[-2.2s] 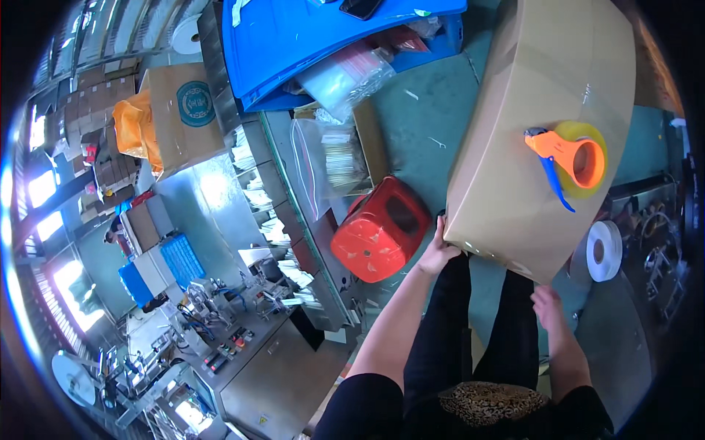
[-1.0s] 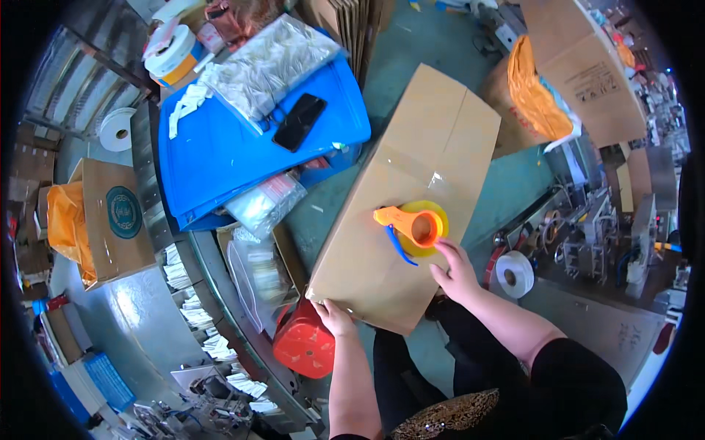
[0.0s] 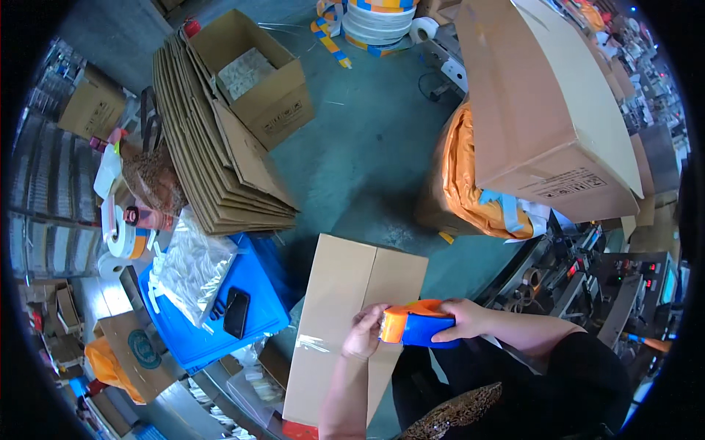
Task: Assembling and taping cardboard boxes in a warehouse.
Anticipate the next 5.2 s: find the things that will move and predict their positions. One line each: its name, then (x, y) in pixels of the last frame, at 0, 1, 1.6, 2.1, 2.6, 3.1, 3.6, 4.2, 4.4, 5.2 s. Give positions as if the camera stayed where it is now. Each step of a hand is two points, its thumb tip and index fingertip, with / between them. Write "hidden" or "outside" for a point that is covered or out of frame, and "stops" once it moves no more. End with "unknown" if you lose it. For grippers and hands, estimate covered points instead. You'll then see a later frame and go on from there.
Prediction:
large brown cardboard box: (350, 330) (350, 330) (350, 330) (350, 330) (350, 330) (369, 303) (362, 313) (355, 320) (353, 321) (349, 317)
orange and blue tape dispenser: (419, 323) (410, 259) (411, 262) (483, 268) (477, 264) (478, 269) (478, 266) (505, 272) (507, 275) (434, 259)
left hand: (370, 305)/(390, 303) (374, 271)/(376, 260) (327, 250)/(328, 246) (289, 227)/(291, 223) (326, 233)/(327, 233) (320, 226)/(336, 237) (327, 239)/(329, 238) (367, 279)/(327, 260) (365, 280)/(326, 258) (361, 285)/(323, 260)
right hand: (436, 341)/(433, 314) (430, 292)/(430, 267) (434, 292)/(433, 267) (508, 293)/(501, 275) (498, 289)/(491, 273) (500, 292)/(494, 275) (500, 289)/(493, 271) (515, 289)/(520, 279) (513, 288)/(521, 278) (425, 266)/(436, 269)

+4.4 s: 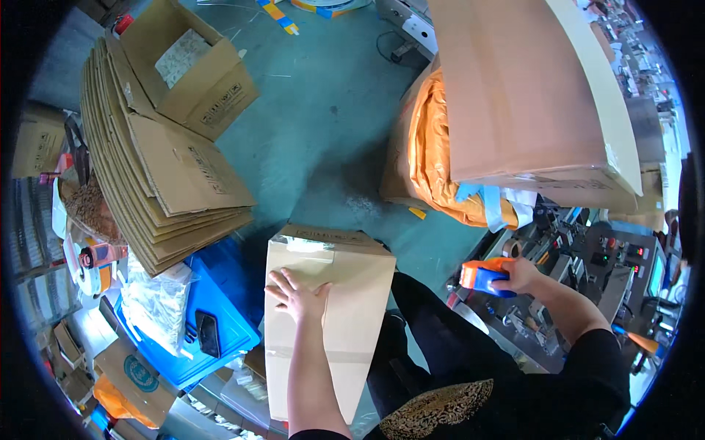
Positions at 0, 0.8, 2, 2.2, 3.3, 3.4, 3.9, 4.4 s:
orange and blue tape dispenser: (489, 277) (404, 256) (408, 254) (409, 268) (411, 259) (407, 276) (345, 351) (339, 356)
left hand: (329, 287)/(283, 270) (326, 293)/(280, 272) (331, 296)/(315, 259) (326, 301)/(312, 264) (339, 236)/(344, 236) (329, 260)/(361, 256) (320, 362)/(324, 356) outside/(324, 439)
right hand: (495, 287)/(503, 272) (395, 259)/(408, 260) (376, 266)/(368, 246) (388, 293)/(373, 263) (421, 263)/(422, 245) (432, 292)/(420, 264) (364, 360)/(357, 335) (350, 367)/(342, 345)

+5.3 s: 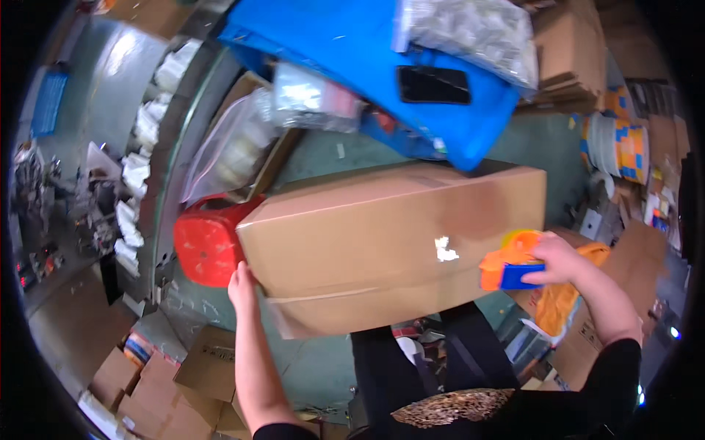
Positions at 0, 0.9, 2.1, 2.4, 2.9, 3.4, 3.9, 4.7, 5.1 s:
large brown cardboard box: (391, 251) (415, 240) (393, 244) (395, 254) (375, 259) (367, 268) (371, 267) (364, 269) (364, 269)
orange and blue tape dispenser: (513, 264) (594, 219) (529, 232) (528, 305) (469, 352) (461, 364) (432, 349) (385, 354) (449, 362)
left hand: (242, 264)/(253, 269) (250, 263)/(248, 266) (244, 252)/(225, 235) (244, 243)/(231, 232) (249, 290)/(223, 271) (265, 298)/(243, 268) (369, 335)/(377, 309) (297, 316)/(297, 321) (226, 238)/(228, 242)
right hand: (527, 281)/(534, 261) (596, 228)/(603, 222) (527, 219)/(519, 216) (533, 288)/(533, 285) (469, 347)/(464, 342) (461, 365)/(464, 371) (435, 360)/(439, 355) (393, 368)/(400, 356) (454, 374)/(465, 368)

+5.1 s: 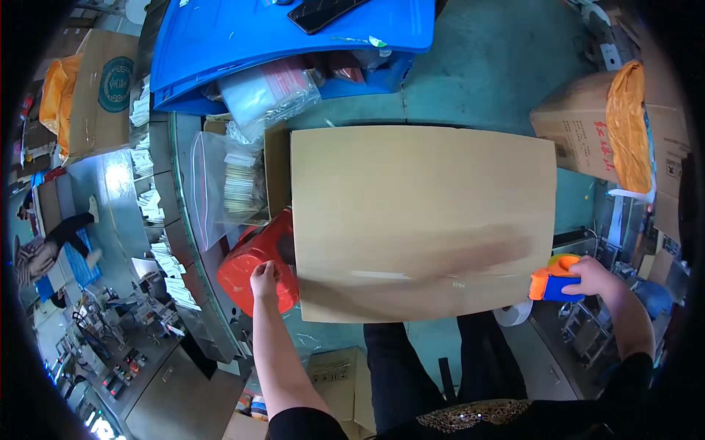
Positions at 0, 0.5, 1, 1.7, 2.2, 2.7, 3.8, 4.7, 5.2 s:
large brown cardboard box: (421, 222) (435, 214) (449, 212) (466, 212) (571, 194) (573, 171) (384, 214) (419, 165) (436, 167)
orange and blue tape dispenser: (557, 280) (551, 269) (601, 258) (591, 269) (645, 324) (633, 318) (396, 309) (425, 247) (629, 212)
left hand: (271, 259)/(274, 262) (289, 248)/(296, 254) (297, 243)/(293, 259) (283, 245)/(281, 249) (504, 227)/(509, 229) (608, 323)/(591, 271) (273, 297)/(287, 286) (267, 213)/(271, 214) (257, 201)/(256, 205)
right hand: (567, 292)/(577, 279) (558, 281)/(567, 270) (605, 267)/(611, 260) (586, 272)/(586, 265) unknown

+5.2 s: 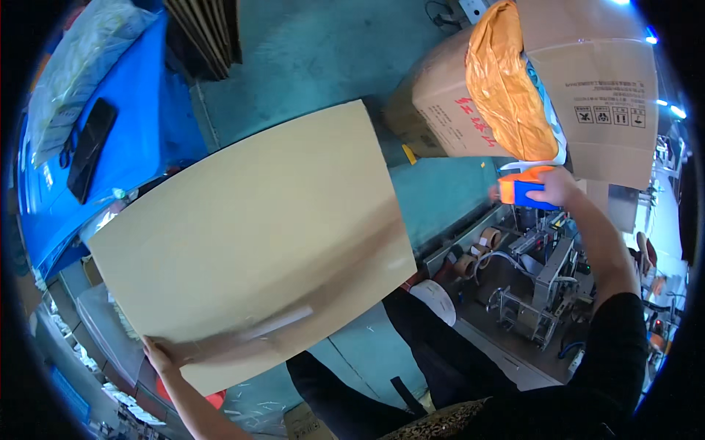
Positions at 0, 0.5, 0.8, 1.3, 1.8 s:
large brown cardboard box: (264, 247) (265, 248) (277, 236) (277, 255) (267, 218)
orange and blue tape dispenser: (529, 189) (433, 200) (416, 212) (435, 175) (459, 123)
left hand: (143, 334)/(148, 333) (134, 339)/(139, 337) (135, 336)/(140, 333) (163, 386)/(166, 371) (266, 422)/(267, 400)
right hand: (534, 196)/(545, 185) (426, 205)/(439, 200) (387, 207)/(386, 207) (405, 225)/(407, 216) (460, 133)/(468, 133)

